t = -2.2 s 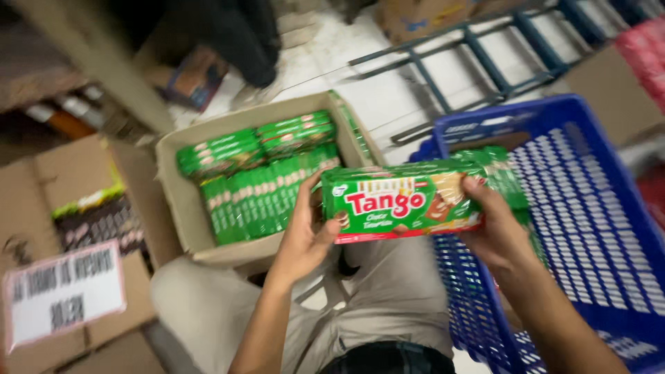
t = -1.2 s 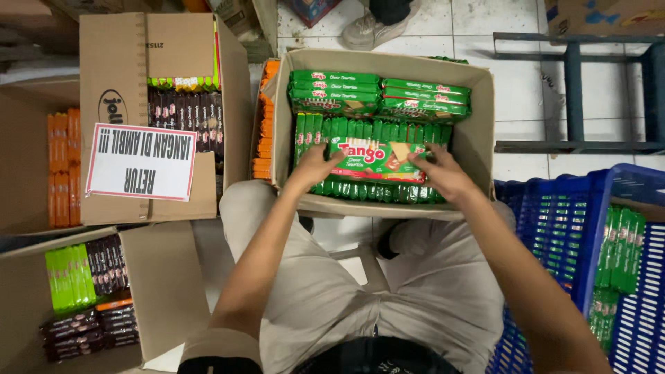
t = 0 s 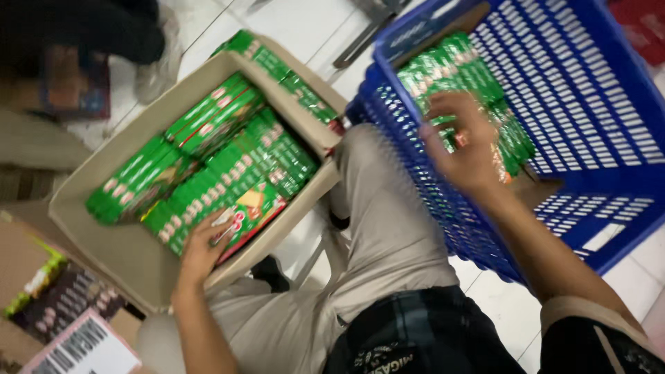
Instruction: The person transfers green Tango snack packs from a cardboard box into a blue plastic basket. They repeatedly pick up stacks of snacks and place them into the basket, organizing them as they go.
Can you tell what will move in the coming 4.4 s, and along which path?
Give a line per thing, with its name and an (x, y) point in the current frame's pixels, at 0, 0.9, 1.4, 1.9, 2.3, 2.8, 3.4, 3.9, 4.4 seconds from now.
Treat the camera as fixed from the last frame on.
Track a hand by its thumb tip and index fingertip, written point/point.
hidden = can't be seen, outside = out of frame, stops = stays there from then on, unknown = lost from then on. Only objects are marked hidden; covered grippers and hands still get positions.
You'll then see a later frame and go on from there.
stack of green Tango wafer packs: (462, 64) (470, 63) (512, 69) (563, 56) (351, 191) (236, 261) (192, 196) (207, 197) (209, 193)
left hand: (232, 240)/(237, 226) (228, 244)/(229, 234) (228, 243)/(229, 233) (217, 231)/(214, 219) (199, 310)/(213, 231) (173, 318)/(158, 284) (162, 222)/(174, 230) (190, 221)/(183, 227) (210, 221)/(190, 200)
right hand: (421, 130)/(430, 113) (473, 96)/(481, 83) (517, 79)/(554, 55) (661, 62)/outside (410, 150)/(403, 135) (280, 211)/(271, 182) (224, 180)/(217, 156) (240, 186)/(244, 159) (344, 121)/(350, 90)

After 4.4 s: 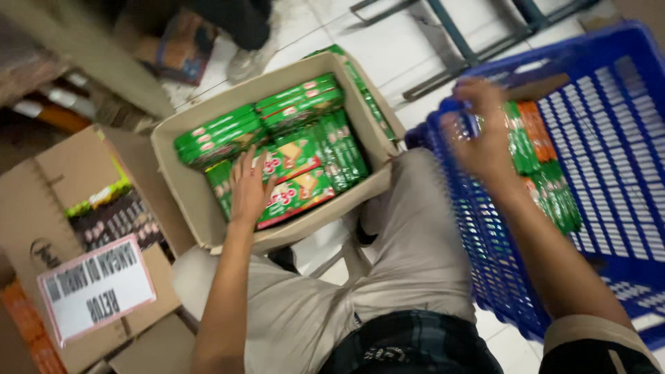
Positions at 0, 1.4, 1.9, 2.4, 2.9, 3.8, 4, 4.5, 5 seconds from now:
stack of green Tango wafer packs: hidden (581, 140) (627, 96) (382, 129) (280, 152) (271, 161) stops
left hand: (276, 182)/(266, 159) (296, 198)/(286, 167) (305, 206)/(288, 164) (290, 194)/(281, 165) (244, 185)/(231, 176) (248, 184)/(221, 162) (290, 196)/(276, 165) (296, 184)/(285, 169) (289, 186)/(279, 174)
right hand: (444, 122)/(456, 99) (588, 152)/(631, 135) outside (429, 114)/(437, 104) (295, 125)/(309, 122) (362, 152)/(359, 111) (495, 141)/(513, 111) (515, 176)/(521, 156) (498, 171)/(506, 150)

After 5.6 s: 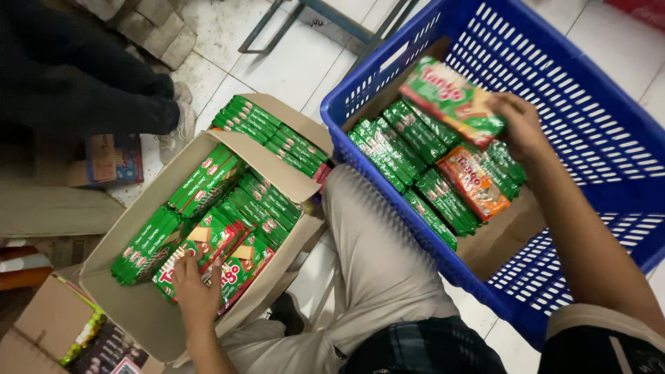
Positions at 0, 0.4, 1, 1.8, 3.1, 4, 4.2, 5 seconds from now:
stack of green Tango wafer packs: (197, 255) (197, 255) (197, 255) (197, 255) (159, 259) (211, 208) (227, 198) (224, 213)
stack of green Tango wafer packs: (453, 102) (459, 126) (275, 281) (215, 279) (221, 280) stops
left hand: (218, 268)/(203, 259) (226, 261)/(221, 245) (231, 330)/(218, 306) (207, 317)/(198, 318) (164, 281)/(137, 275) (208, 260)/(199, 251) stops
right hand: (490, 110)/(488, 107) (531, 142)/(474, 124) (292, 254)/(296, 238) (231, 263)/(239, 230) (195, 260)/(173, 226) (247, 219)/(229, 186) (260, 209)/(246, 176) (263, 214)/(236, 206)

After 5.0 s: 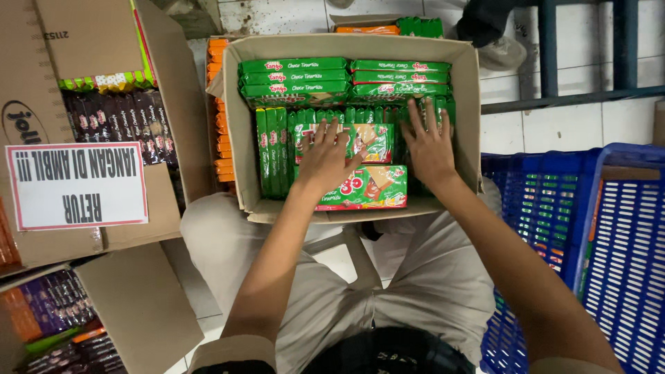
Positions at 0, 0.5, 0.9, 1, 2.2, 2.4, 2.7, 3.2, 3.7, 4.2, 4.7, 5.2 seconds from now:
stack of green Tango wafer packs: (343, 182) (343, 182) (343, 182) (343, 182) (343, 182) (343, 182) (343, 182) (343, 182) (342, 186) (315, 179) (319, 184) (319, 184)
stack of green Tango wafer packs: (346, 143) (346, 143) (346, 143) (346, 143) (346, 143) (346, 143) (346, 143) (332, 140) (330, 143) (299, 137) stops
stack of green Tango wafer packs: (359, 187) (359, 187) (359, 187) (359, 187) (359, 187) (353, 186) (351, 187) (422, 155) (448, 125) (411, 140) (409, 140) (408, 145)
left hand: (364, 159)/(348, 142) (362, 161)/(347, 142) (364, 160)/(349, 142) (364, 160)/(349, 142) (356, 155)/(347, 137) (330, 148)/(317, 124) (322, 156)/(314, 128) (331, 166)/(279, 124) (374, 204)/(393, 161) (344, 193)/(356, 152) (417, 145)/(397, 145) (407, 148)/(389, 139)
right hand: (418, 160)/(404, 130) (410, 155)/(418, 130) (412, 152)/(418, 126) (415, 150)/(419, 126) (402, 158)/(398, 139) (371, 203)/(383, 165) (369, 205)/(387, 171) (445, 172)/(450, 137) (489, 163)/(457, 145) (398, 189)/(424, 132) (392, 187)/(420, 146) (455, 187)/(465, 166)

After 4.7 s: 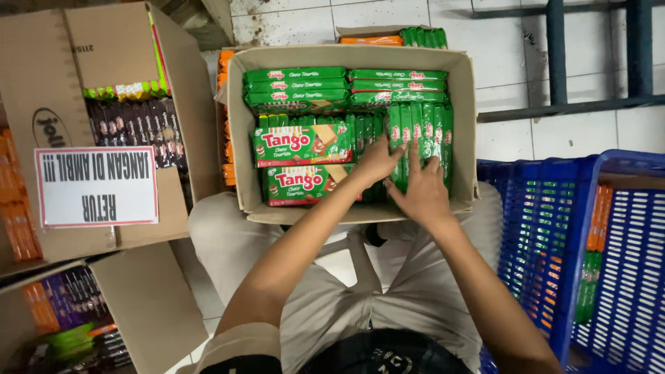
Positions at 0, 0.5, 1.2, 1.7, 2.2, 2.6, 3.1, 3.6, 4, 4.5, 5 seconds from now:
stack of green Tango wafer packs: (309, 184) (309, 184) (309, 184) (309, 184) (309, 184) (309, 184) (309, 184) (309, 184) (328, 188) (320, 182) (319, 184)
stack of green Tango wafer packs: (302, 143) (302, 143) (302, 143) (304, 141) (312, 142) (314, 147) (343, 142) (363, 129) (371, 157) (368, 158) (363, 149)
left hand: (412, 150)/(395, 151) (404, 154)/(387, 146) (410, 154)/(387, 143) (341, 174)/(340, 146) (316, 172)/(311, 133) (316, 172)/(324, 125) (331, 157)/(352, 128) (341, 146)/(344, 92) (327, 209)/(325, 174) (316, 199)/(307, 167) (315, 197)/(312, 169)
right hand: (387, 191)/(415, 152) (447, 191)/(456, 170) (434, 195)/(429, 189) (391, 200)/(391, 185) (390, 199)/(393, 184) (389, 200)/(393, 185) (361, 180)/(376, 140) (359, 163)/(387, 131) (365, 176)/(402, 154) (361, 171)/(382, 135) (355, 172)/(369, 131)

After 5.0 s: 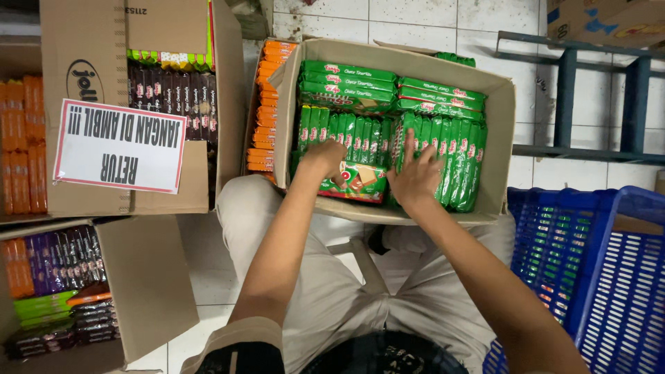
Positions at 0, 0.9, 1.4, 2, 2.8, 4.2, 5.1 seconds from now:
stack of green Tango wafer packs: (350, 181) (366, 153) (373, 142) (376, 154) (377, 154) (392, 162) (392, 162)
left hand: (345, 193)/(344, 166) (352, 177)/(370, 137) (359, 135)/(330, 97) (385, 162)/(362, 146) (383, 157)/(360, 148) (442, 199)/(430, 180) (424, 196)/(405, 179)
right hand: (394, 172)/(414, 136) (364, 183)/(372, 133) (379, 158)/(405, 143) (368, 194)/(391, 161) (383, 208)/(381, 179) (572, 288)/(583, 282) unknown

